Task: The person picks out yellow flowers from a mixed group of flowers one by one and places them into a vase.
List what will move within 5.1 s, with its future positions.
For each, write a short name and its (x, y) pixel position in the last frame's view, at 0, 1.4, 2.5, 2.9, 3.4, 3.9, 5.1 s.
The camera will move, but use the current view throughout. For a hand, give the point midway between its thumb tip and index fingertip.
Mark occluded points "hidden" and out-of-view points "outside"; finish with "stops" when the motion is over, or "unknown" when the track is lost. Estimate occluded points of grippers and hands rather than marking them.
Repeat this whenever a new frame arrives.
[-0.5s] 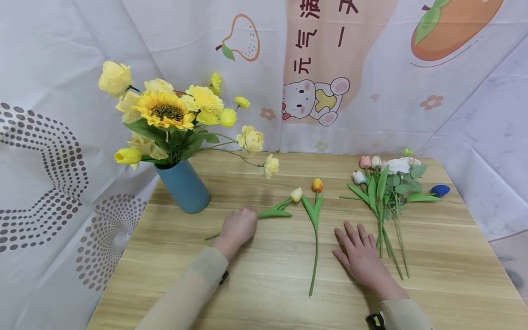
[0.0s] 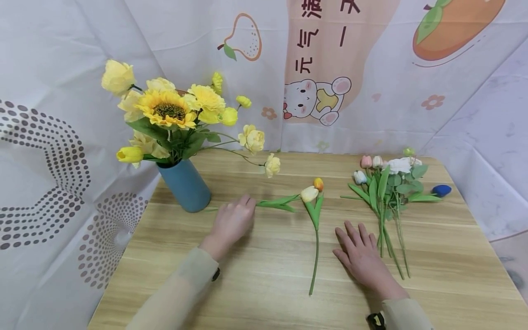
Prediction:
pale cream-yellow tulip: (276, 204) (230, 146) (187, 132) (185, 139) stops
left hand: (254, 205) (208, 153) (180, 155) (178, 161) (189, 170) (265, 196) (311, 227)

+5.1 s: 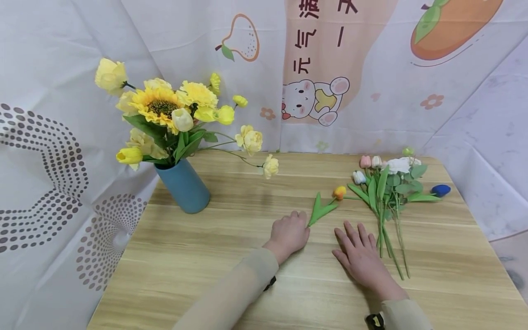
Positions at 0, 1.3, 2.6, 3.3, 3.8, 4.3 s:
orange-yellow tulip: (312, 221) (268, 213) (237, 170) (195, 137) (179, 144) (183, 150)
left hand: (310, 228) (258, 211) (218, 166) (189, 144) (176, 153) (177, 160)

